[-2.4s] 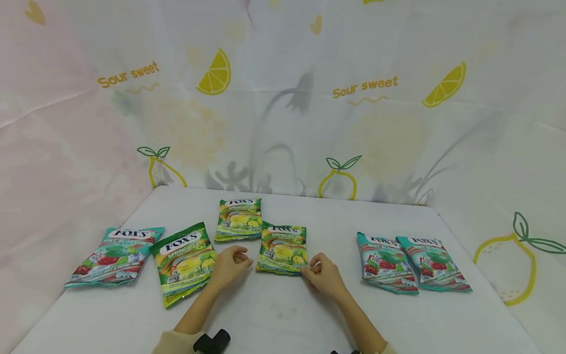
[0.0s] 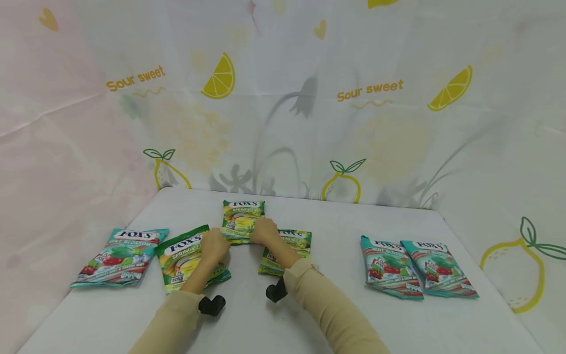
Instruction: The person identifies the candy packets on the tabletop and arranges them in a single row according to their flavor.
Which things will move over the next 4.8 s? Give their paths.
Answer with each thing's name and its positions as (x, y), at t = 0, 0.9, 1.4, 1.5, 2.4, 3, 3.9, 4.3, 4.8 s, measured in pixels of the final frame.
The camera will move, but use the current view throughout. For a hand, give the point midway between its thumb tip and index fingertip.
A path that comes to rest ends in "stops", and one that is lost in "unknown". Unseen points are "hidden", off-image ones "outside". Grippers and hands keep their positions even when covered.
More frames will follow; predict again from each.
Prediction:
green Fox's candy packet: (242, 221) (238, 225) (234, 226) (234, 227) (233, 236) (237, 244) (238, 248) stops
left hand: (218, 244) (208, 251) (205, 249) (204, 246) (202, 246) (206, 257) (207, 260) stops
right hand: (252, 237) (253, 240) (249, 242) (249, 243) (243, 245) (247, 260) (250, 267) stops

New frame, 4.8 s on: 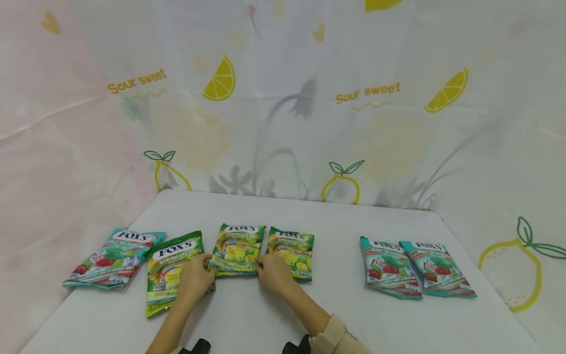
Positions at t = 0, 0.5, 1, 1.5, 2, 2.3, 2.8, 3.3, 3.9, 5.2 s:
green Fox's candy packet: (174, 270) (174, 270) (174, 270) (174, 270) (174, 270) (174, 270) (178, 270) (175, 275) (176, 267) (192, 234)
left hand: (207, 264) (208, 268) (208, 268) (197, 269) (169, 287) (152, 297) (150, 303) unknown
right hand: (250, 270) (252, 275) (253, 274) (250, 266) (221, 295) (211, 297) (203, 290) (196, 295) (193, 284) (205, 252)

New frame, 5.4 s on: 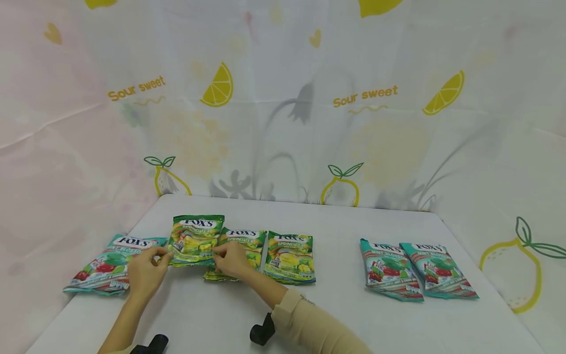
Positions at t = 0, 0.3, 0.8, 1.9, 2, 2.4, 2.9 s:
green Fox's candy packet: (195, 240) (197, 243) (194, 245) (189, 251) stops
left hand: (163, 254) (165, 255) (160, 259) (150, 268) (149, 269) (148, 272) (132, 265)
right hand: (208, 255) (209, 256) (203, 261) (199, 271) (199, 271) (201, 275) (198, 276)

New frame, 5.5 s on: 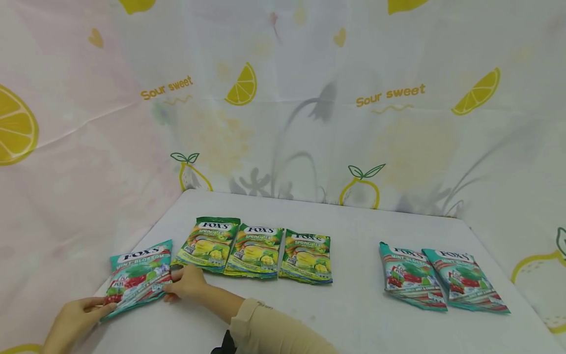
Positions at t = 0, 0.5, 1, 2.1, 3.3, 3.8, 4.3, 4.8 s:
teal Fox's candy packet: (139, 278) (137, 284) (137, 278) (177, 258) (220, 244) (238, 241) (257, 236) (280, 231)
left hand: (105, 306) (101, 307) (99, 306) (147, 284) (193, 265) (213, 259) (233, 252) (257, 246)
right hand: (157, 289) (158, 291) (161, 286) (200, 266) (239, 256) (256, 254) (275, 251) (298, 248)

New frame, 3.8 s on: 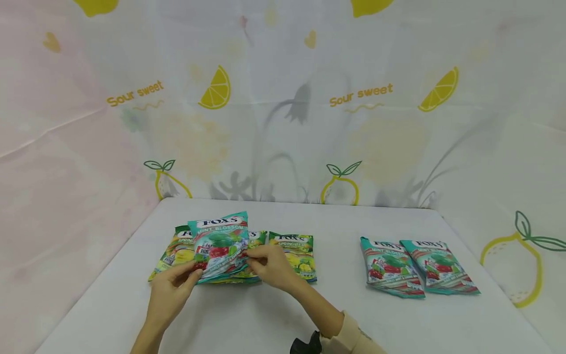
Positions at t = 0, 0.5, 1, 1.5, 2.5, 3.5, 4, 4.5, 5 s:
teal Fox's candy packet: (219, 247) (239, 241) (263, 234) (281, 232) (314, 233) (337, 242) (341, 248) (342, 255) (344, 257)
left hand: (194, 268) (215, 259) (239, 251) (259, 246) (292, 247) (317, 254) (322, 258) (323, 264) (321, 268)
right hand: (239, 259) (258, 254) (281, 250) (298, 249) (329, 253) (353, 261) (358, 267) (360, 272) (363, 272)

